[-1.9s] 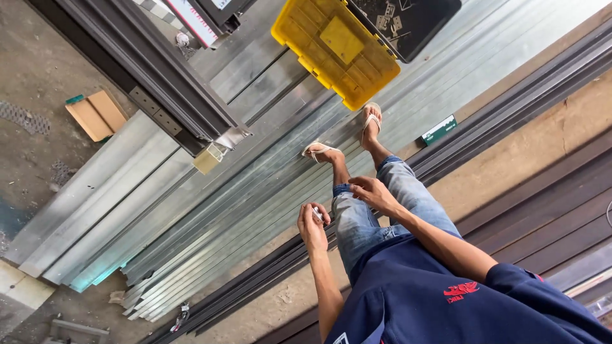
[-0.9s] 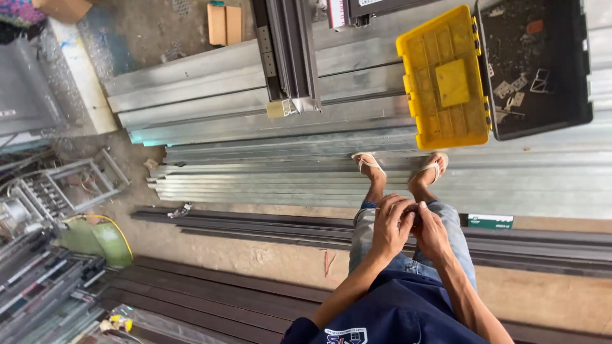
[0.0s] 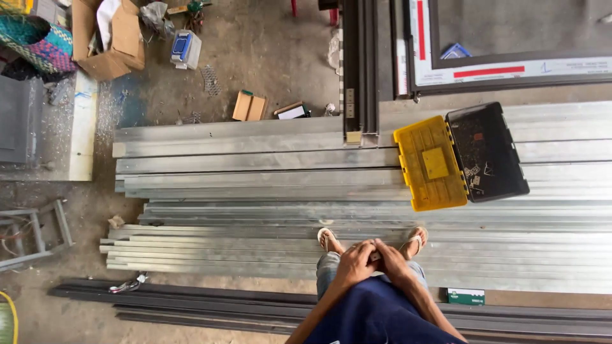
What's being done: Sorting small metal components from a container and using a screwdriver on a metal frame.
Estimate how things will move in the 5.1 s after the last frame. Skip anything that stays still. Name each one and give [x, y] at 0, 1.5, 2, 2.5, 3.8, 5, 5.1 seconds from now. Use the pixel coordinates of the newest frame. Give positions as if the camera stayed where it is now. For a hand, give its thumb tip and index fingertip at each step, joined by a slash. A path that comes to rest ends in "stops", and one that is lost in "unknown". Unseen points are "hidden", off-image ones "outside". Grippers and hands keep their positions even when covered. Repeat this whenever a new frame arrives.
stack of small metal plates: [375, 256] [194, 260] [177, 183] [247, 31] outside outside outside
left hand: [374, 258]/[374, 249] [192, 271]/[186, 271] [152, 211]/[148, 203] [190, 47]/[195, 50] outside outside outside
right hand: [376, 240]/[365, 246] [194, 260]/[201, 251] [169, 182]/[173, 169] [249, 26]/[249, 27] outside outside outside

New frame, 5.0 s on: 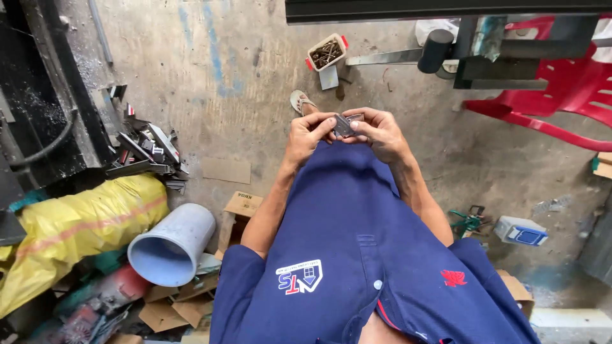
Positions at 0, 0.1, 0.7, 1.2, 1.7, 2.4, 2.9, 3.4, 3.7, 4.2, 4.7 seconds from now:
stack of small metal plates: [346, 125] [343, 127] [330, 141] [270, 98] [274, 57] [323, 75] stops
small perforated metal plate: hidden hidden hidden hidden [247, 59] [268, 13] [265, 13] [264, 14] [268, 15] [276, 16] [302, 12]
left hand: [334, 120]/[336, 114] [331, 121]/[334, 116] [314, 129]/[318, 128] [254, 92]/[264, 83] [239, 50]/[244, 38] [257, 7]/[257, 3] [251, 8]/[251, 4] [253, 8]/[253, 4] [254, 9]/[257, 6] [241, 1]/outside [245, 8]/[250, 4]
right hand: [352, 124]/[345, 113] [349, 127]/[344, 115] [339, 145]/[340, 135] [278, 93]/[281, 88] [257, 48]/[263, 46] [316, 63]/[317, 63] stops

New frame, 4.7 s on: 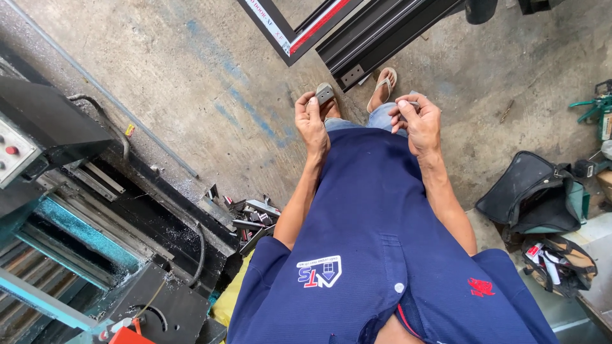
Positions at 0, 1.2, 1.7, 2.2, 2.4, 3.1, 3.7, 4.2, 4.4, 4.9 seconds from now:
stack of small metal plates: [410, 106] [410, 104] [404, 106] [397, 98] [403, 98] [458, 79] [431, 84] [409, 80] [398, 79] [409, 68]
small perforated metal plate: [324, 95] [330, 89] [363, 65] [400, 37] stops
small perforated metal plate: hidden hidden hidden hidden hidden hidden hidden [387, 86] [361, 91] [339, 92]
left hand: [312, 100]/[311, 93] [320, 90]/[320, 87] [331, 86]/[326, 81] [353, 107]/[353, 93] [366, 103]/[364, 83] [455, 76]/[453, 60] [424, 79]/[423, 72] [388, 99]/[383, 88] [358, 98]/[354, 88] [333, 97]/[330, 89]
right hand: [400, 100]/[398, 99] [400, 97]/[398, 97] [396, 105]/[394, 93] [401, 94]/[394, 82] [407, 93]/[399, 82] [454, 77]/[451, 67] [434, 73]/[425, 71] [410, 73]/[403, 67] [400, 73]/[394, 68] [413, 62]/[409, 55]

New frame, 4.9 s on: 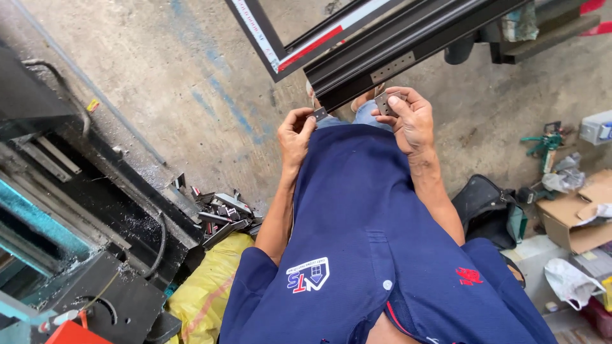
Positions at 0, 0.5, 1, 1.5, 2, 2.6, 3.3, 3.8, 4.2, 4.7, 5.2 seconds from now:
stack of small metal plates: [386, 103] [415, 108] [413, 109] [410, 109] [408, 110] [370, 118] [363, 120] [371, 116] [374, 115] stops
small perforated metal plate: [319, 114] [315, 113] [315, 109] [316, 109] [316, 108] [334, 100] [334, 100] [334, 100] [334, 100] [351, 92] [379, 75]
small perforated metal plate: hidden hidden hidden hidden hidden hidden [315, 115] [313, 113] [313, 111] [330, 103] [357, 87]
left hand: [313, 118]/[311, 110] [309, 115]/[306, 109] [308, 111]/[303, 106] [308, 109]/[304, 105] [309, 107]/[304, 103] [325, 104]/[314, 86] [308, 121]/[306, 113] [307, 115]/[303, 107] [308, 111]/[305, 103] [323, 106]/[309, 93] [342, 89]/[299, 78]
right hand: [391, 100]/[388, 92] [419, 104]/[417, 96] [417, 105]/[416, 98] [415, 104]/[414, 96] [412, 104]/[411, 97] [362, 120]/[361, 109] [362, 112]/[353, 109] [369, 110]/[362, 105] [373, 108]/[366, 103] [374, 108]/[367, 104] [370, 117]/[366, 99]

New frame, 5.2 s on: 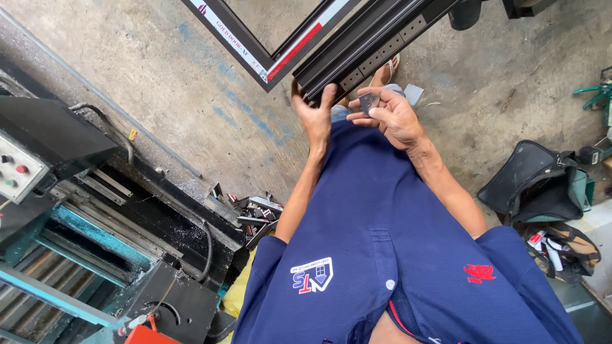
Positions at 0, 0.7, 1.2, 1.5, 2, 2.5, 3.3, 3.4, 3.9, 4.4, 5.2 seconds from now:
stack of small metal plates: [369, 103] [362, 112] [367, 109] [358, 114] [345, 132] [315, 124] [318, 113] [317, 118] [312, 111] [320, 107] [324, 101]
small perforated metal plate: hidden [306, 116] [312, 111] [312, 111] [326, 103] [334, 95] stops
left hand: [333, 87]/[292, 83] [302, 122]/[301, 120] [308, 115]/[309, 117] [307, 118]/[308, 119] [320, 113]/[319, 113] [307, 122]/[308, 118] [315, 117]/[309, 112] [318, 119]/[310, 113] [308, 112]/[303, 113] [314, 108]/[310, 109] [320, 107]/[317, 113]
right hand: [366, 110]/[359, 92] [357, 113]/[349, 105] [363, 107]/[354, 98] [355, 120]/[346, 109] [346, 138]/[341, 138] [336, 130]/[331, 128] [356, 112]/[352, 106] [357, 111]/[352, 105] [358, 107]/[353, 102] [362, 101]/[357, 94] [363, 90]/[359, 87]

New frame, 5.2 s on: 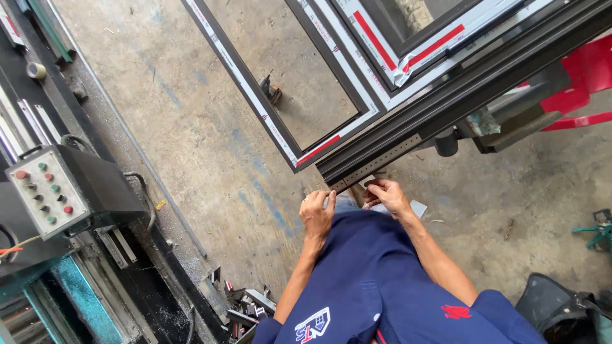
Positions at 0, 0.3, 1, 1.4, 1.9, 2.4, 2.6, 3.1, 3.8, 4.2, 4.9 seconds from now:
yellow and red screwdriver: hidden hidden hidden hidden outside [320, 154] [356, 293] outside hidden hidden hidden
left hand: [334, 191]/[331, 196] [311, 89]/[310, 90] unknown
right hand: [369, 186]/[366, 185] [387, 186]/[385, 185] [358, 156]/[379, 169] [359, 159]/[374, 184] [352, 154]/[372, 162] [367, 229]/[399, 210] [349, 291]/[356, 276] outside [465, 331]/[468, 330] outside outside

